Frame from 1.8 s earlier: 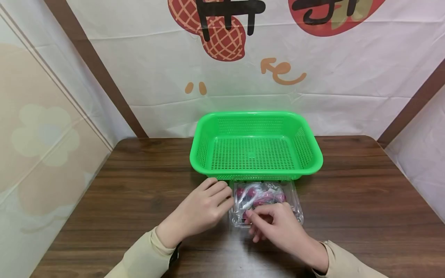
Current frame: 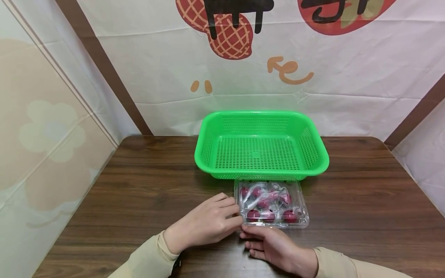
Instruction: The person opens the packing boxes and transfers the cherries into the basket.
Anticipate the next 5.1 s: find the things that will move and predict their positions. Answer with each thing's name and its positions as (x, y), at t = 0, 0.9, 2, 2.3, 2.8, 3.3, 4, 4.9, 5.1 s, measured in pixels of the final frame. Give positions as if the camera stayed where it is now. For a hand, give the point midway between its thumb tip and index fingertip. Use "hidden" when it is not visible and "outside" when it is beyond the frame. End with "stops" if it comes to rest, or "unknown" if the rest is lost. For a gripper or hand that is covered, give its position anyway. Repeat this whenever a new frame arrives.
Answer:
left hand: (229, 222) (234, 221) (236, 219) (235, 219) (236, 221) (248, 223) (281, 227) (297, 224) (299, 222)
right hand: (233, 227) (234, 228) (234, 228) (234, 228) (235, 229) (246, 237) (276, 239) (297, 219) (297, 218)

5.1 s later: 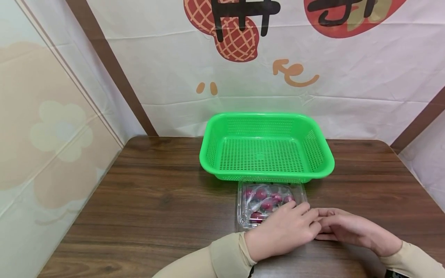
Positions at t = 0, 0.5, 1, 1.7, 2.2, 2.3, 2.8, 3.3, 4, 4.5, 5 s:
clear plastic clamshell box: (274, 205) (274, 206) (274, 206) (274, 206) (274, 206) (274, 206) (273, 207) (273, 208) (276, 211) (278, 214) (279, 219)
dark red cherry: (272, 217) (272, 217) (272, 217) (272, 217) (272, 217) (272, 217) hidden hidden (278, 227) (281, 230) (287, 236)
left hand: (304, 224) (305, 226) (306, 225) (306, 225) (307, 224) (307, 224) (301, 222) (286, 215) (279, 200) (277, 193) (270, 185)
right hand: (302, 221) (304, 224) (304, 224) (304, 226) (301, 224) (300, 223) (297, 223) (301, 221) (304, 220) (308, 223) (311, 224)

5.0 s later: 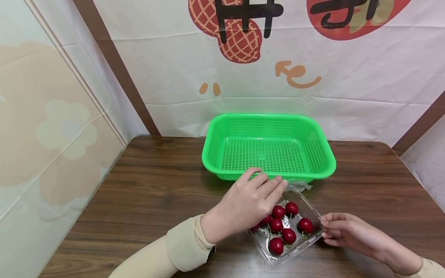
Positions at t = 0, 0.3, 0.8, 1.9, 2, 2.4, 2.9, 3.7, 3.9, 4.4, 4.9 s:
clear plastic clamshell box: (281, 219) (280, 220) (278, 222) (272, 225) (271, 225) (267, 225) (262, 225) (259, 219) (259, 217) stops
dark red cherry: (289, 236) (291, 238) (293, 238) (299, 235) (300, 234) (299, 234) (297, 229) (293, 222) (293, 220) (293, 216) (293, 216)
left hand: (272, 185) (265, 181) (253, 179) (227, 184) (224, 185) (212, 190) (198, 202) (194, 202) (195, 201) (198, 202) (201, 204)
right hand: (312, 224) (313, 223) (310, 219) (306, 202) (306, 201) (306, 200) (302, 200) (298, 194) (298, 191) (298, 188) (298, 187)

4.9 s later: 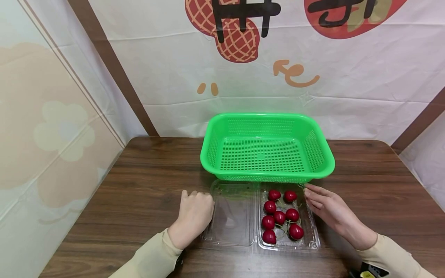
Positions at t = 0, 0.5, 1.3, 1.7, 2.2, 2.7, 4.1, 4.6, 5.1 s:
left hand: (200, 204) (202, 206) (203, 205) (212, 196) (236, 200) (249, 206) stops
right hand: (297, 187) (297, 187) (298, 187) (302, 184) (302, 184) (301, 184) (280, 207) (284, 211) (282, 212)

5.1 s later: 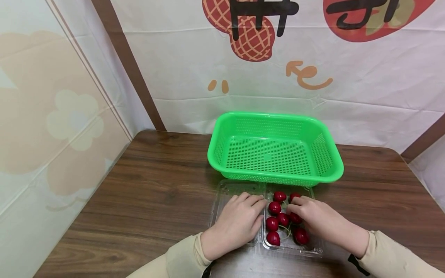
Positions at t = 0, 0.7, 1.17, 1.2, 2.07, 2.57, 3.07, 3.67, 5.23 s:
dark red cherry: (296, 217) (295, 216) (293, 213) (293, 213) (294, 207) (293, 205) (294, 202) (296, 192) (282, 151)
right hand: (287, 214) (286, 215) (282, 215) (282, 214) (280, 211) (279, 208) (279, 204) (280, 195) (269, 157)

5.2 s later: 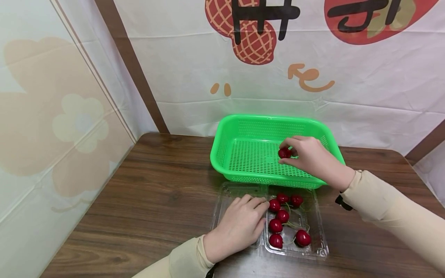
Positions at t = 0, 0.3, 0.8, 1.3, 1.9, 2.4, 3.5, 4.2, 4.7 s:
dark red cherry: (284, 153) (280, 146) (272, 137) (265, 132) (258, 130) (253, 133) (242, 143) (237, 147) (233, 151)
right hand: (271, 159) (267, 152) (258, 143) (252, 137) (246, 134) (240, 137) (231, 147) (226, 150) (223, 154)

